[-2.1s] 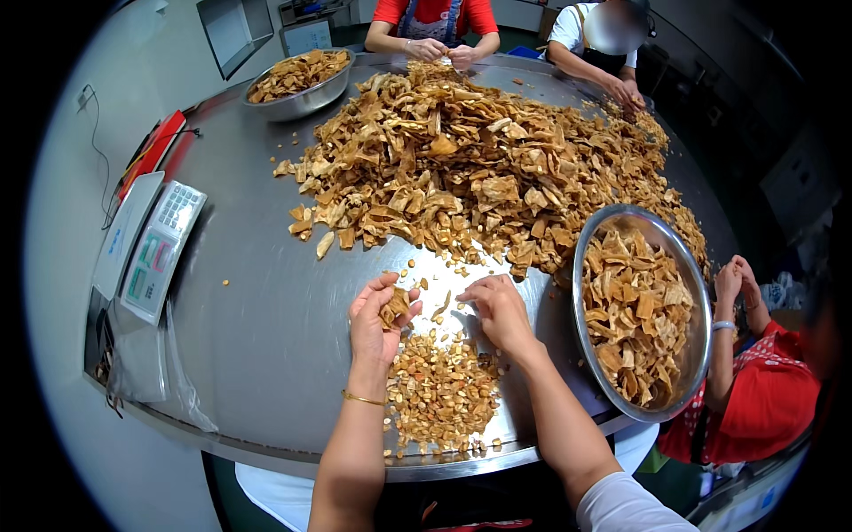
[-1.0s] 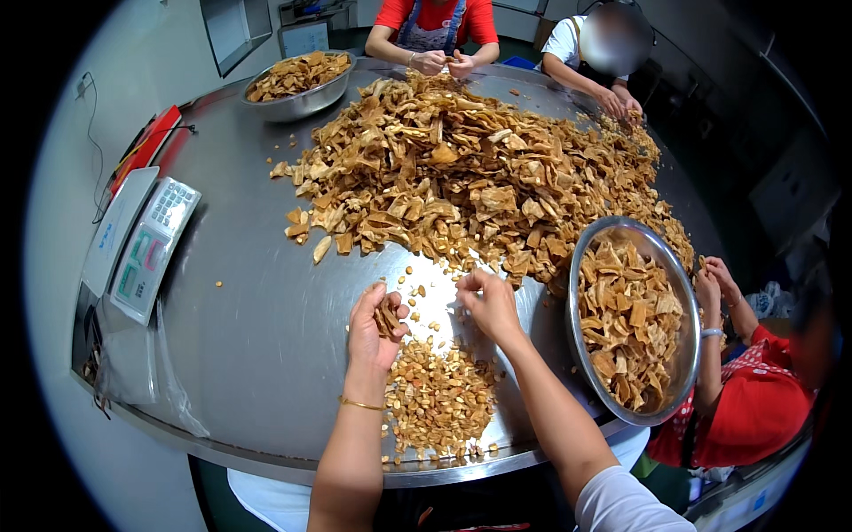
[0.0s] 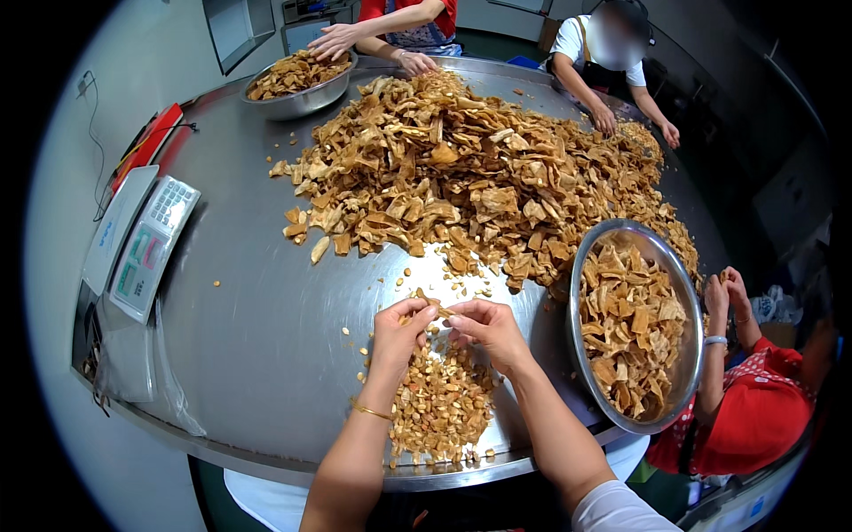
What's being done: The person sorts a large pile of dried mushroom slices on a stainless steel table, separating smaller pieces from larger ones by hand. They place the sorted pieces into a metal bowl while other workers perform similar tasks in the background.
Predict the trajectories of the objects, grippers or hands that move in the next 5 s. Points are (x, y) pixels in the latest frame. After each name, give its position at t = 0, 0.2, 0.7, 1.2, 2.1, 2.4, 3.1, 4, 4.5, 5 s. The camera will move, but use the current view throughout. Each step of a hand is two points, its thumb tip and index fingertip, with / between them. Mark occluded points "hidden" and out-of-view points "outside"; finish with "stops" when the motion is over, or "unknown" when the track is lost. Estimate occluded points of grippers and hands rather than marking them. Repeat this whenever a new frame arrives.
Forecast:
handful of dried mushroom slices: (406, 321) (412, 322) (424, 325) (415, 326) (387, 315) (386, 316) (416, 324) (421, 329) (419, 335) (416, 339)
narrow dried mushroom slice: (439, 311) (445, 316) (448, 315) (440, 312) (392, 290) hidden hidden hidden hidden hidden
small tan mushroom slice: hidden hidden hidden hidden (417, 242) (438, 265) (449, 320) (444, 316) (452, 308) hidden
left hand: (436, 308)/(436, 306) (437, 313)/(438, 308) (457, 327)/(447, 305) (443, 318)/(438, 316) (383, 293)/(383, 280) (374, 280)/(392, 284) (440, 318)/(438, 318) (441, 315)/(441, 314) (423, 300)/(431, 295) (425, 301)/(422, 307)
right hand: (451, 318)/(450, 313) (458, 313)/(451, 320) (457, 305)/(451, 312) (445, 317)/(448, 306) (426, 249)/(419, 237) (445, 265)/(443, 261) (457, 304)/(451, 302) (449, 309)/(445, 301) (464, 300)/(456, 302) (495, 217)/(495, 195)

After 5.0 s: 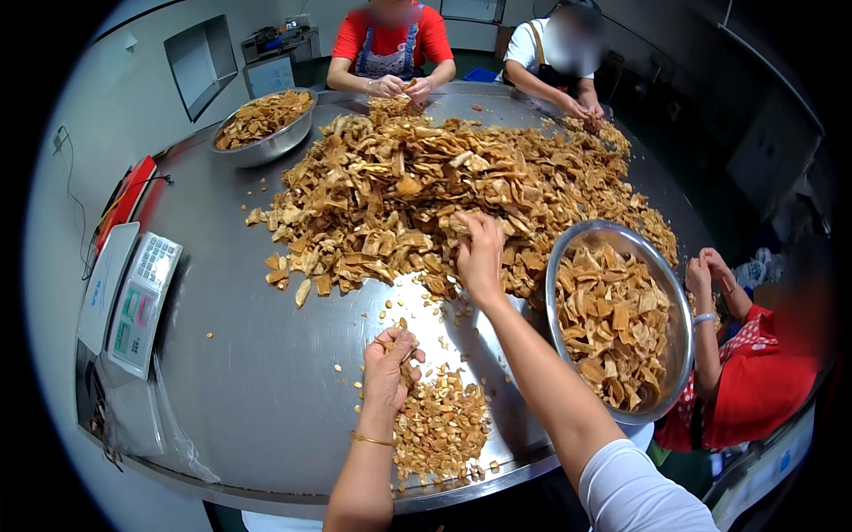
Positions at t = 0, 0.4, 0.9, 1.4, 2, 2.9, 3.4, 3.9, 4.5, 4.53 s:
handful of dried mushroom slices: (405, 368) (405, 368) (394, 353) (400, 352) (401, 364) (398, 353) (399, 356) (401, 360) (423, 343) (445, 342)
brown dried mushroom slice: (459, 223) (473, 262) (430, 340) (430, 337) (407, 331) (426, 337) (424, 334) (424, 341) hidden hidden
left hand: (407, 332)/(405, 337) (410, 331)/(415, 324) (416, 337)/(413, 339) (425, 340)/(417, 336) (396, 333)/(400, 329) (425, 346)/(414, 339) (416, 342)/(408, 337) (410, 340)/(406, 334) (397, 309)/(415, 300) (427, 307)/(444, 300)
right hand: (465, 241)/(462, 219) (470, 269)/(482, 257) (453, 320)/(443, 317) (444, 328)/(439, 336) (470, 317)/(459, 319) (439, 335)/(439, 344) (445, 330)/(449, 319) (455, 314)/(453, 333) (491, 293)/(458, 290) (507, 297)/(477, 289)

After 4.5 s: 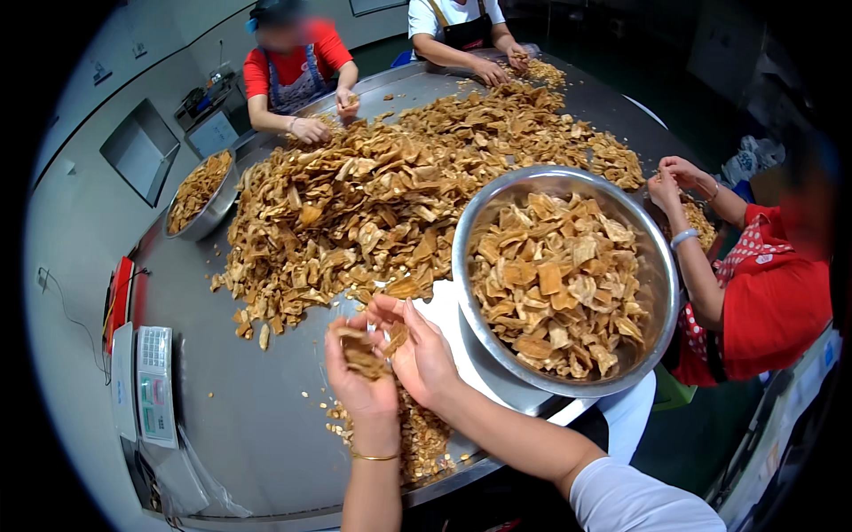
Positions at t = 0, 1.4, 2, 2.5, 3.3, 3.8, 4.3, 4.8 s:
pale dried mushroom slice: hidden (377, 342) (335, 348) (341, 361) (351, 381) (333, 367) hidden hidden
flat tan mushroom slice: hidden hidden (433, 256) (379, 342) (355, 346) (390, 335) (345, 368) (348, 373)
left hand: (336, 327)/(351, 315) (373, 350)/(368, 336) (340, 348)/(346, 340) (379, 354)/(370, 342) (341, 352)/(341, 349) (354, 358)/(348, 342) (321, 354)/(337, 344) (337, 350)/(338, 343)
right hand: (417, 293)/(386, 294) (381, 335)/(381, 321) (440, 263)/(437, 250) (385, 330)/(383, 332) (382, 331)/(368, 336) (400, 307)/(374, 320) (370, 300)/(361, 290) (398, 250)/(399, 227)

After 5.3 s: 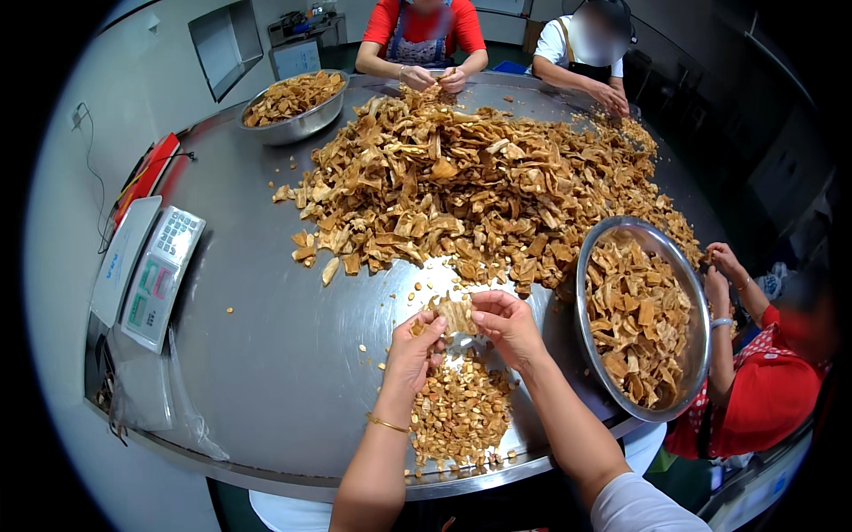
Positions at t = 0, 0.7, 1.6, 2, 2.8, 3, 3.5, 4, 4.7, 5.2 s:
flat tan mushroom slice: (417, 329) (407, 329) (414, 342) (406, 330) (408, 328) (402, 328) (404, 327) (420, 345) (455, 368) hidden
broad ribbed mushroom slice: (455, 317) (436, 308) (449, 317) (441, 314) (437, 320) (438, 321) (438, 325) (439, 319) (442, 342) (412, 332)
left hand: (442, 317)/(440, 318) (439, 324)/(427, 314) (412, 315)/(411, 310) (432, 325)/(418, 319) (438, 329)/(420, 316) (432, 326)/(414, 314) (426, 326)/(419, 315) (393, 310)/(421, 316) (466, 349)/(465, 330) (378, 307)/(418, 299)
right hand: (475, 314)/(473, 297) (466, 331)/(463, 326) (466, 320)/(463, 305) (455, 332)/(453, 316) (452, 332)/(454, 319) (462, 321)/(460, 319) (466, 330)/(464, 311) (461, 328)/(461, 326) (463, 327)/(458, 319) (479, 307)/(473, 296)

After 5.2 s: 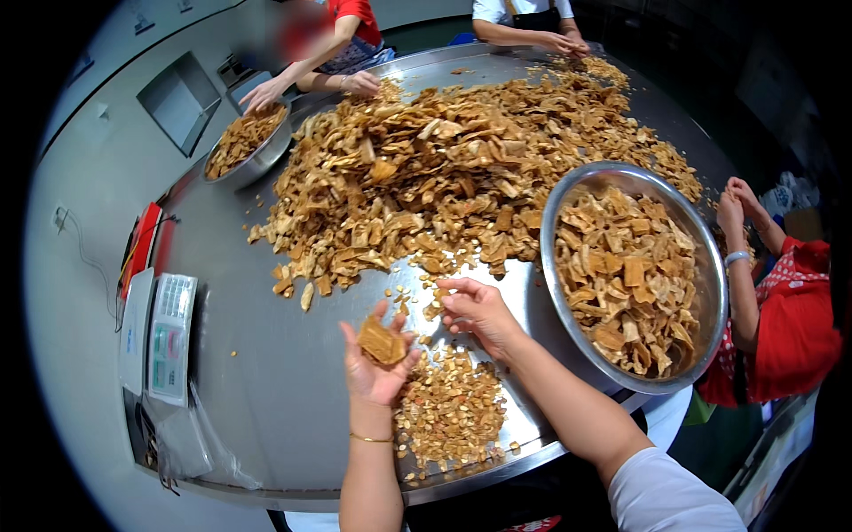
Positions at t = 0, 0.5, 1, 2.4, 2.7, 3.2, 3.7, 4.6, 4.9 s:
broad ribbed mushroom slice: (381, 340) (649, 270) (646, 277) stops
curled dried mushroom slice: (442, 295) (433, 310) (424, 325) (416, 336) (421, 344) (421, 333) (418, 325) (411, 324) (412, 322)
left hand: (342, 325)/(381, 307) (566, 254)/(531, 197) (414, 343)/(411, 326) (422, 345)/(416, 344) (407, 334)/(416, 340) (412, 341)/(404, 330) (415, 339)/(408, 330) (406, 337)/(403, 338) (407, 335)/(405, 336)
right hand: (442, 301)/(438, 290) (433, 304)/(431, 291) (426, 327)/(423, 313) (427, 343)/(415, 325) (433, 341)/(420, 326) (435, 334)/(420, 321) (432, 325)/(425, 303) (426, 333)/(421, 300) (425, 332)/(421, 304)

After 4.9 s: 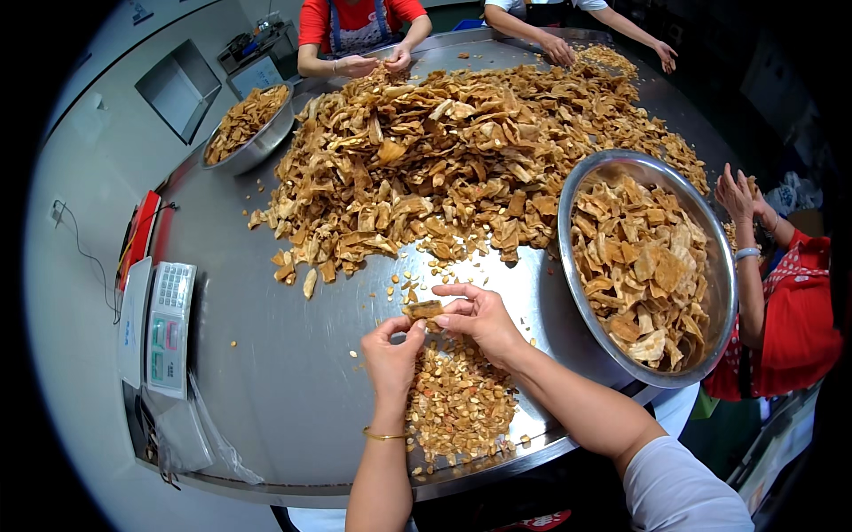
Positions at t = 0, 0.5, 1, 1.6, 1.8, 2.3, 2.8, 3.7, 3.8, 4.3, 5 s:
curled dried mushroom slice: (425, 310) (451, 298) hidden hidden hidden hidden hidden hidden hidden hidden hidden
wide golden mushroom slice: hidden hidden hidden (480, 245) (417, 305) (431, 315) (422, 320) (375, 316) (375, 320) (395, 341) hidden
thin dried mushroom slice: hidden hidden hidden hidden hidden hidden hidden hidden hidden (444, 259) (432, 320)
left hand: (419, 323)/(416, 324) (424, 327)/(415, 323) (415, 337)/(422, 338) (432, 314)/(425, 301) (428, 309)/(430, 301) (422, 319)/(432, 310) (416, 318)/(420, 307) (350, 309)/(372, 305) (352, 309)/(371, 305) (383, 303)/(400, 306) (421, 318)/(420, 304)
right hand: (439, 320)/(435, 291) (464, 284)/(451, 279) (498, 254)/(498, 240) (493, 253)/(496, 237) (437, 314)/(436, 292) (447, 298)/(443, 306) (445, 301)/(433, 303) (445, 346)/(445, 340) (451, 310)/(450, 304) (453, 256)/(452, 262) (438, 337)/(439, 329)

